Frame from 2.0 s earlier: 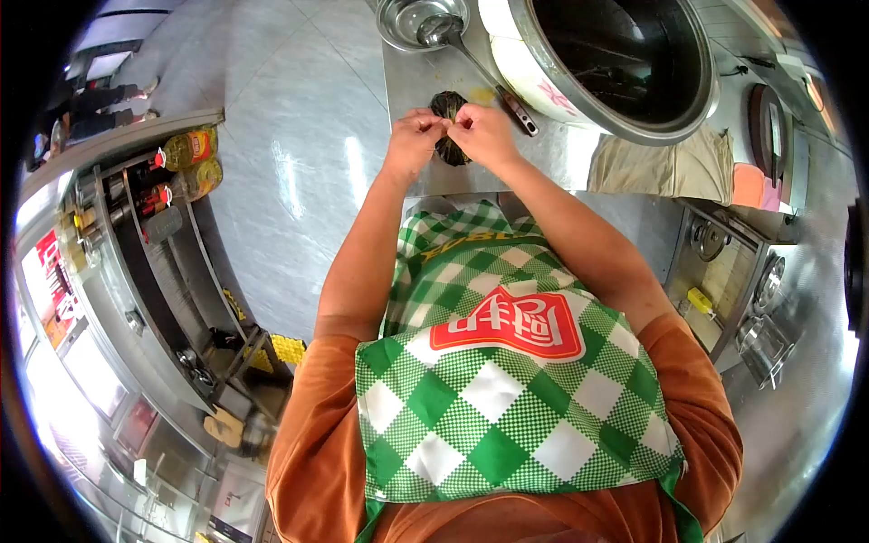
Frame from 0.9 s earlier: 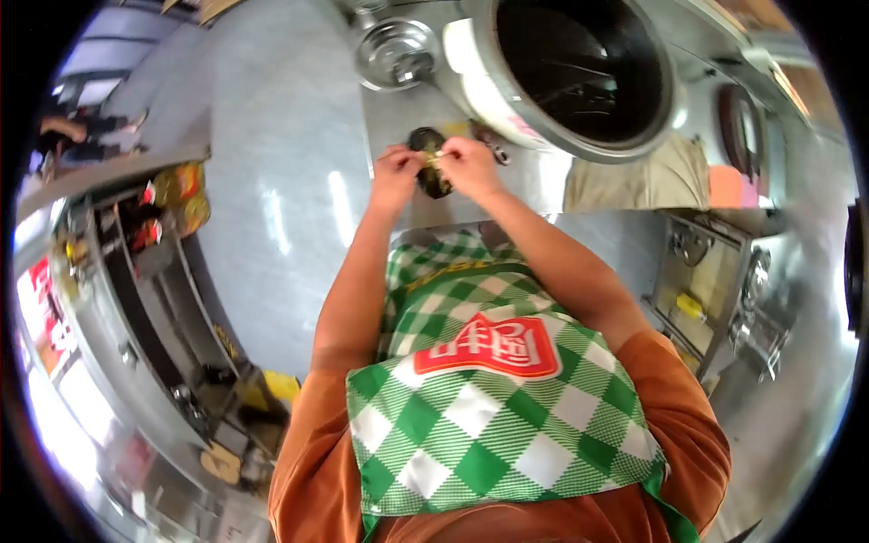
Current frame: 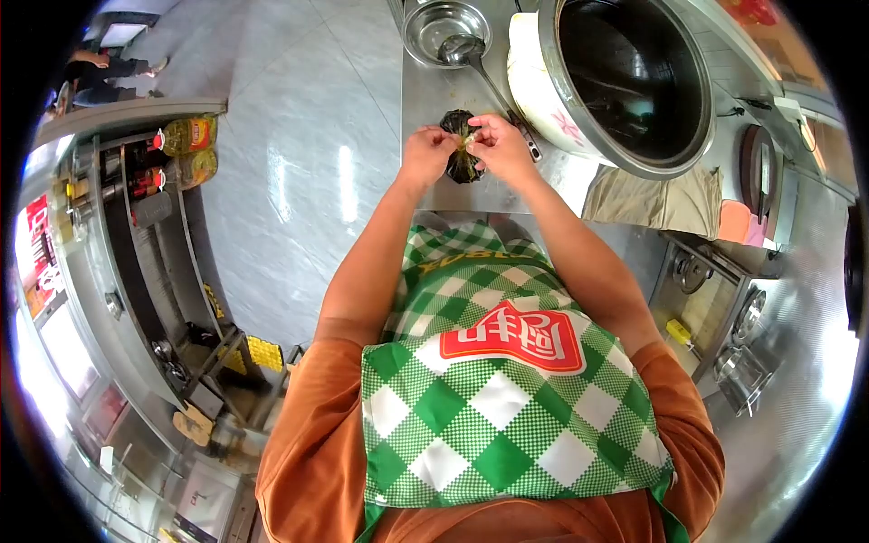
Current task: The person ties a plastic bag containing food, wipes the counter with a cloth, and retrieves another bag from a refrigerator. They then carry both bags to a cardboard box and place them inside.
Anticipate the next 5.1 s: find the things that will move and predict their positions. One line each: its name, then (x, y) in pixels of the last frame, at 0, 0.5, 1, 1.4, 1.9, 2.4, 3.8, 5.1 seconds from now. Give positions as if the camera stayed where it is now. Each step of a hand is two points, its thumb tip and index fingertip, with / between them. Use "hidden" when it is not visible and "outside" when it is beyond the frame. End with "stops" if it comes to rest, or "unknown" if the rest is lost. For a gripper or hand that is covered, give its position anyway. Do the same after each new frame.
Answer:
left hand: (455, 139)/(453, 143) (455, 139)/(455, 142) (458, 135)/(455, 141) (456, 135)/(455, 139) (457, 138)/(455, 141) (462, 138)/(457, 143) (474, 143)/(467, 143) (471, 153)/(471, 152)
right hand: (467, 147)/(467, 128) (469, 142)/(463, 133) (477, 140)/(475, 137) (470, 139)/(466, 133) (467, 130)/(468, 131) (480, 124)/(480, 123) (477, 122)/(480, 129) (489, 138)/(497, 143)

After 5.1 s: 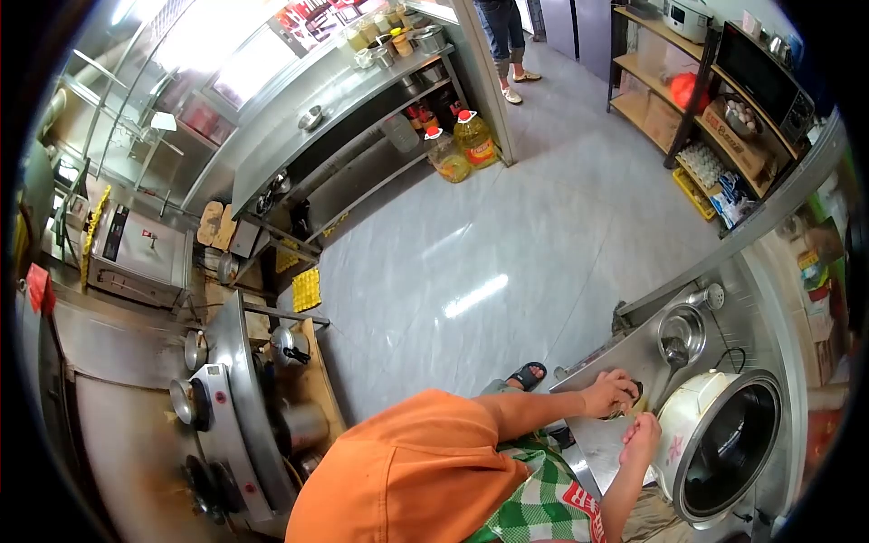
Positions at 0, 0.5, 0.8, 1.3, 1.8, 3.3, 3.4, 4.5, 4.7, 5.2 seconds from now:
small clear plastic bag of dark liquid: (625, 398) (625, 398) (628, 395) (628, 396) (631, 395) (636, 406) stops
left hand: (620, 410)/(622, 410) (625, 407)/(629, 406) (627, 410)/(631, 406) (628, 405)/(630, 396) (628, 409)/(624, 404) (621, 411)/(623, 405) (621, 412)/(623, 406) (654, 367)/(667, 393) (654, 373)/(665, 395) (658, 376)/(665, 397)
right hand: (641, 416)/(641, 422) (643, 414)/(641, 419) (644, 410)/(641, 416) (638, 409)/(632, 418) (637, 408)/(631, 417) (630, 411)/(627, 419) (631, 412)/(628, 420) (675, 423)/(663, 433) stops

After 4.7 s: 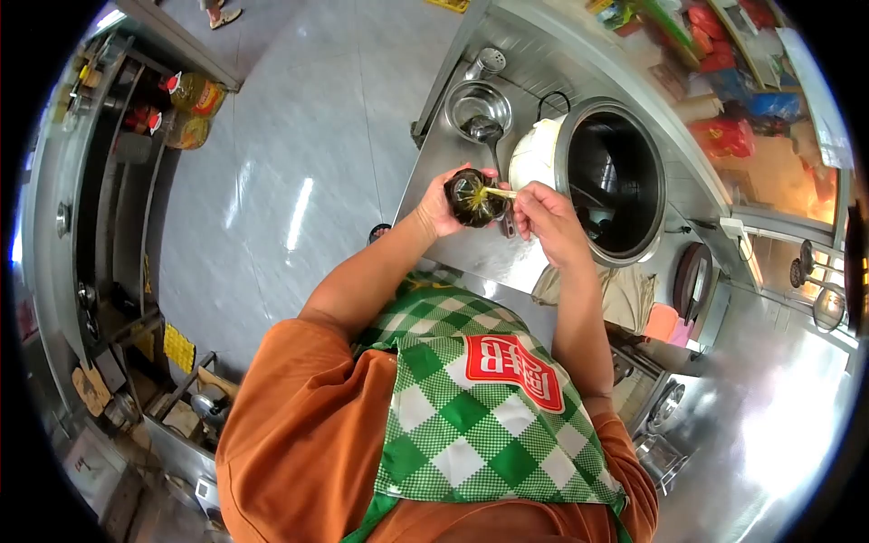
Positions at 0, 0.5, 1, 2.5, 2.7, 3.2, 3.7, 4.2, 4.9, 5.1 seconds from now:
small clear plastic bag of dark liquid: (472, 197) (472, 199) (472, 198) (471, 206) (471, 207) (475, 196) (503, 196) (500, 203) (498, 226) (501, 225)
left hand: (465, 160)/(495, 173) (472, 161)/(495, 175) (473, 162)/(490, 178) (473, 165)/(481, 186) (475, 166)/(483, 187) (459, 152)/(490, 173) (513, 190)/(516, 180) (503, 194)/(508, 191) (490, 205)/(500, 200) (496, 215)/(506, 204)
right hand: (522, 194)/(518, 210) (521, 192)/(517, 207) (519, 188)/(515, 204) (508, 201)/(506, 216) (505, 202)/(504, 216) (520, 190)/(517, 209) (528, 176)/(523, 191) (521, 175)/(516, 190) (552, 175)/(546, 188) (545, 181)/(541, 197)

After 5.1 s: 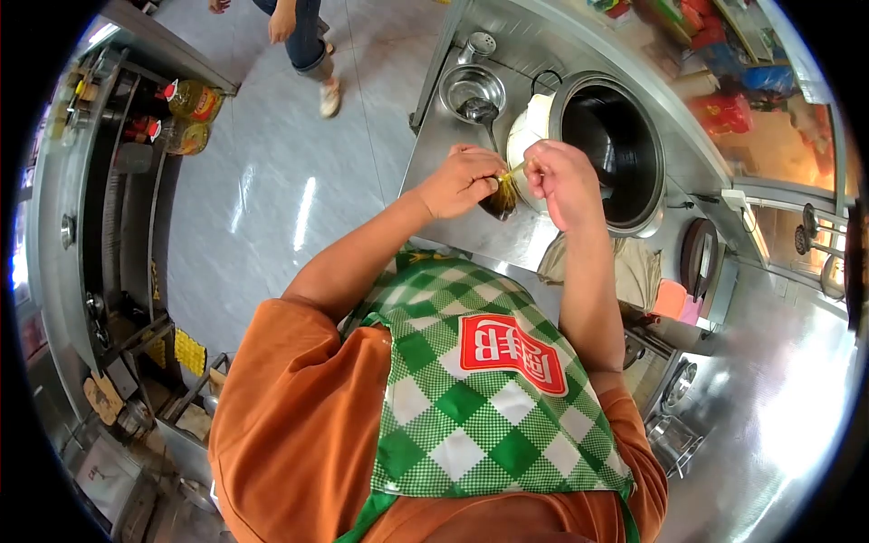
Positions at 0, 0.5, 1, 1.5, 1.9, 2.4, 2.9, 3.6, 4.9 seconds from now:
small clear plastic bag of dark liquid: (498, 194) (504, 190) (501, 194) (498, 199) (506, 194) (512, 189) (512, 188) (508, 187) (582, 279)
left hand: (493, 186)/(502, 176) (524, 187)/(520, 170) (520, 185)/(518, 174) (518, 184)/(508, 176) (524, 177)/(511, 169) (521, 190)/(518, 162) (518, 191)/(519, 159) (519, 194)/(516, 168) (583, 278)/(600, 289)
right hand: (537, 146)/(534, 162) (560, 134)/(550, 144) (562, 143)/(567, 137) (552, 140)/(550, 159) (562, 134)/(557, 151) (561, 130)/(556, 146) (557, 129)/(552, 145) (553, 132)/(551, 149) (553, 240)/(549, 227)

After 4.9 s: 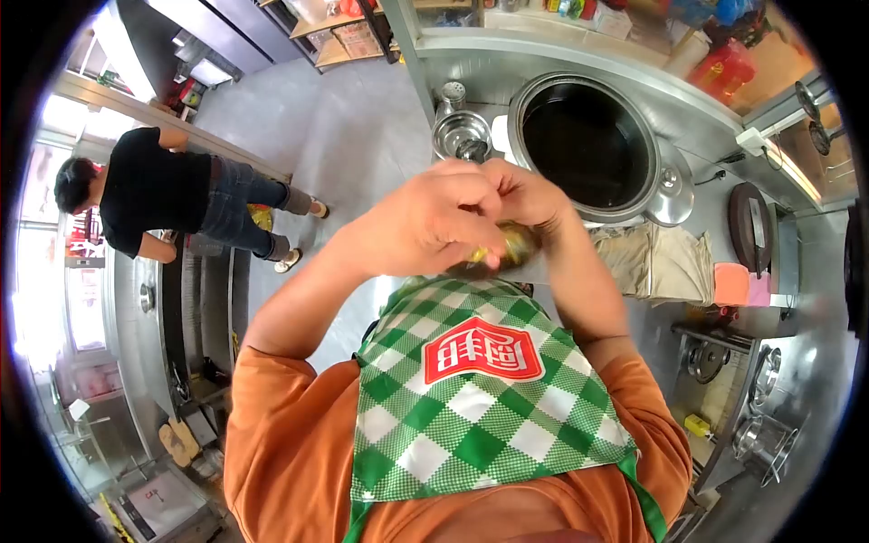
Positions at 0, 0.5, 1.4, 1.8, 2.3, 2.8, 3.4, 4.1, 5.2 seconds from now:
small clear plastic bag of dark liquid: (500, 248) (469, 228) (465, 221) stops
left hand: (484, 242)/(498, 246) (454, 218)/(459, 215) (458, 216)/(461, 208) (457, 216)/(461, 208) (458, 216)/(459, 210) (460, 218)/(459, 214) stops
right hand: (476, 225)/(462, 213) (465, 209)/(466, 209) (468, 215)/(469, 213) stops

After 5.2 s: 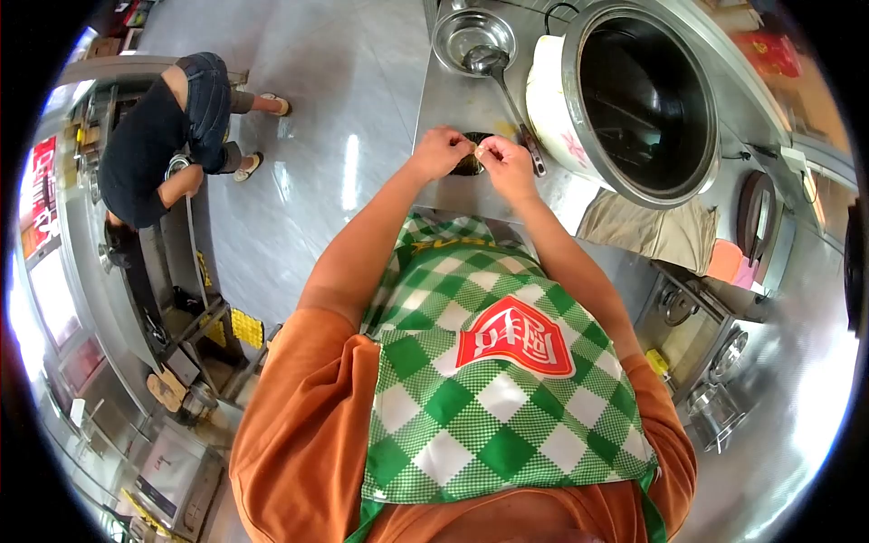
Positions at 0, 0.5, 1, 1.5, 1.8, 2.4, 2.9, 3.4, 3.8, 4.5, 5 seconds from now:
left hand: (470, 146)/(465, 145) (478, 154)/(478, 146) (481, 155)/(479, 150) (481, 144)/(477, 141) (485, 145)/(482, 141) (480, 144)/(474, 141) (484, 155)/(482, 145) (481, 161)/(483, 152) (479, 162)/(483, 153) (482, 152)/(485, 140) (484, 159)/(494, 149)
right hand: (478, 149)/(480, 150) (485, 140)/(484, 142) (491, 136)/(492, 138) (491, 140)/(492, 138) (491, 137)/(497, 127) (482, 142)/(489, 127) (491, 137)/(495, 128) (497, 151)/(497, 137) (498, 163)/(496, 160) (478, 139)/(482, 135) (480, 136)/(490, 143)

